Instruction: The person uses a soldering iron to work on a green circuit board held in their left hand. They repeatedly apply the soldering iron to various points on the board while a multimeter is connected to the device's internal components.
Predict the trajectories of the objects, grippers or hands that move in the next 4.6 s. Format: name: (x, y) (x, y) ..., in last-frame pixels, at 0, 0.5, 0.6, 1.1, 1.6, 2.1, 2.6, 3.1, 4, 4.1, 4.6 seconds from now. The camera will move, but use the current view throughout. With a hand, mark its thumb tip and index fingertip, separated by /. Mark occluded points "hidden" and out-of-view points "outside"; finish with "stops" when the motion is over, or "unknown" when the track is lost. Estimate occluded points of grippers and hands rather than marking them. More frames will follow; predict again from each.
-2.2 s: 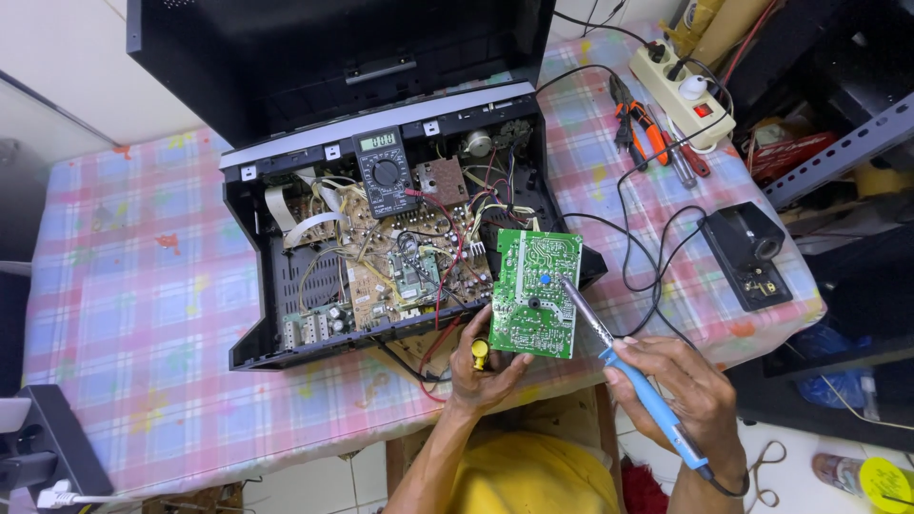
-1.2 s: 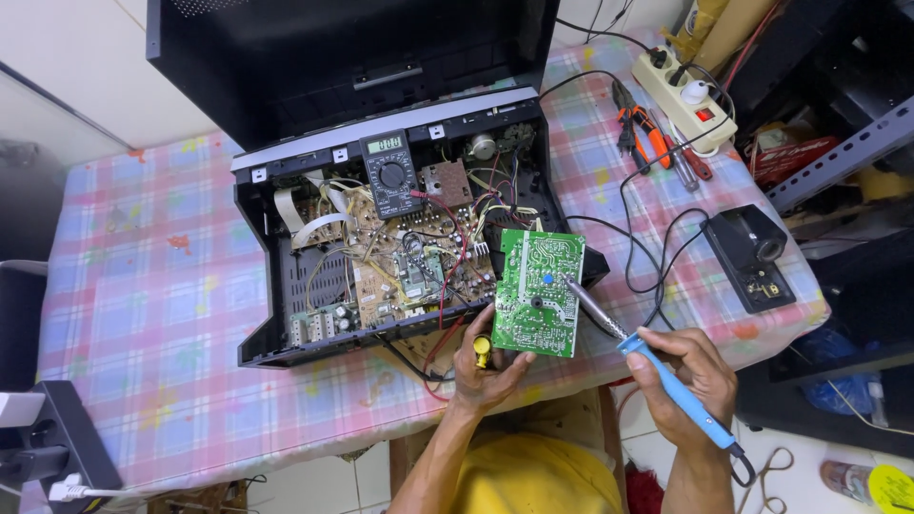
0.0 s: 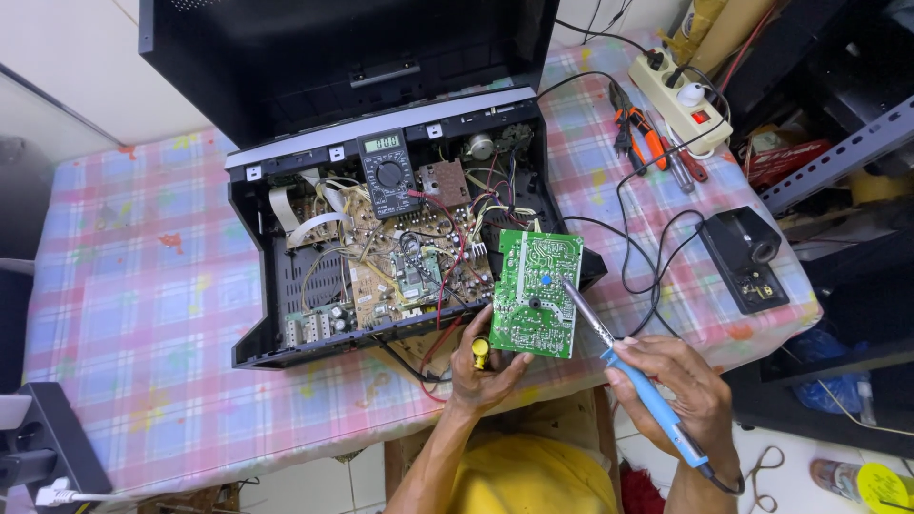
blue soldering iron: (637, 380) (642, 381) (642, 381) (631, 382) (620, 383) (616, 384) (620, 383) (632, 381) (640, 379) stops

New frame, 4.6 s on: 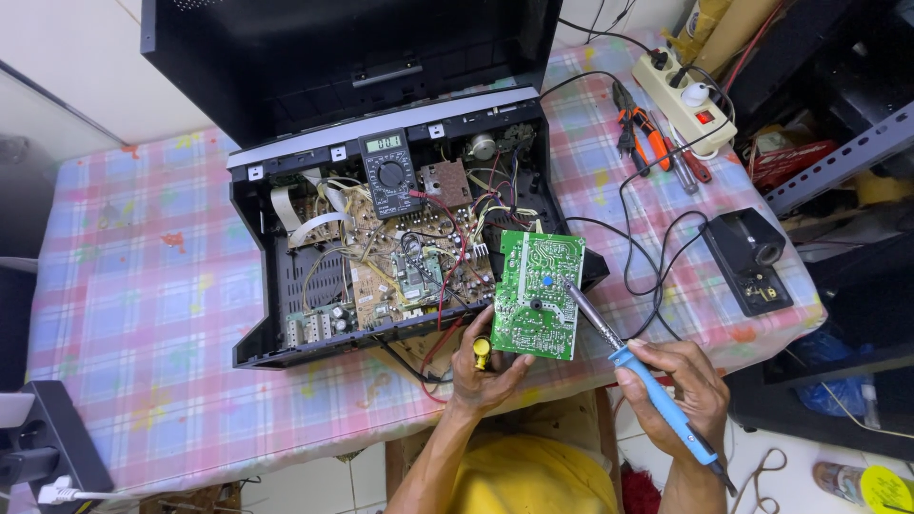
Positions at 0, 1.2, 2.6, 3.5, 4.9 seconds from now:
blue soldering iron: (647, 378) (653, 376) (636, 381) (619, 388) (602, 392)
left hand: (527, 356)/(488, 313) (528, 356)/(491, 311) (525, 355)/(484, 320) (525, 355)/(487, 320) (525, 354)/(478, 328)
right hand: (623, 372)/(634, 352) (631, 367)/(639, 347) (611, 376)/(615, 354) (597, 381)/(597, 361) (584, 387)/(581, 367)

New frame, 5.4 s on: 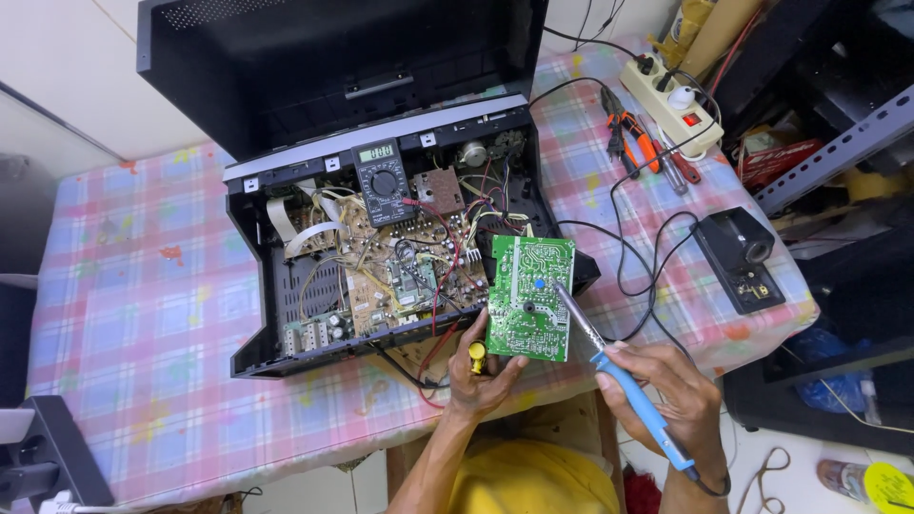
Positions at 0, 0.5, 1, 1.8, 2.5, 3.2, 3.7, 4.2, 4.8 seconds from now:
blue soldering iron: (624, 381) (647, 374) (653, 369) (661, 361) (677, 314) (668, 304) (667, 303) (660, 337) (648, 373)
left hand: (521, 357)/(483, 324) (522, 356)/(477, 329) (523, 357)/(471, 340) (522, 356)/(472, 339) (522, 356)/(477, 333) (522, 357)/(475, 337) (522, 356)/(480, 327) (521, 355)/(476, 333) (522, 355)/(482, 326)
right hand: (601, 379)/(609, 352) (625, 366)/(633, 344) (634, 360)/(639, 339) (637, 353)/(643, 327) (653, 326)/(639, 293) (640, 312)/(622, 289) (639, 311)/(620, 288) (634, 343)/(625, 309) (622, 370)/(625, 343)

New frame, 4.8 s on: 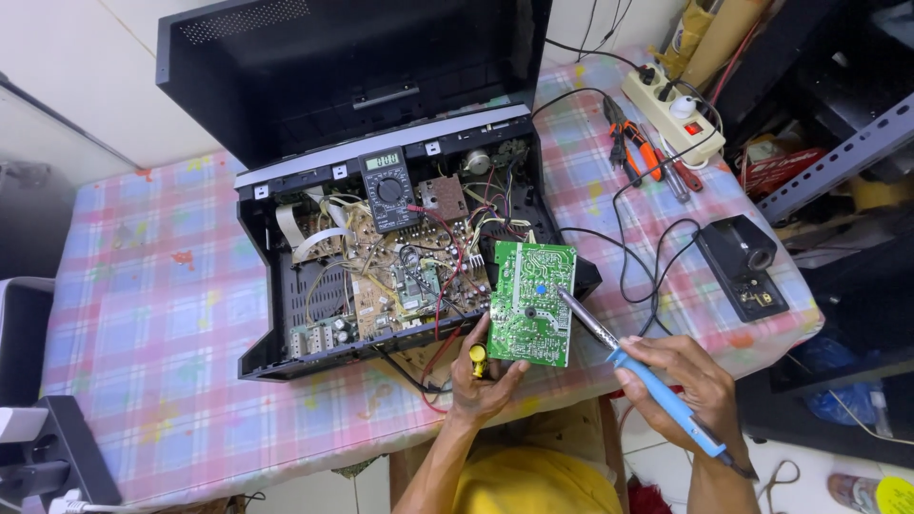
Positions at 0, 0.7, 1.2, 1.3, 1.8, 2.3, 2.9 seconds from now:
blue soldering iron: (646, 378) (604, 396) stops
left hand: (522, 361)/(483, 332) (523, 360)/(478, 336) (523, 361)/(474, 338) (523, 361)/(473, 338) (523, 361)/(472, 346) stops
right hand: (620, 375)/(623, 349) (590, 393)/(588, 368) stops

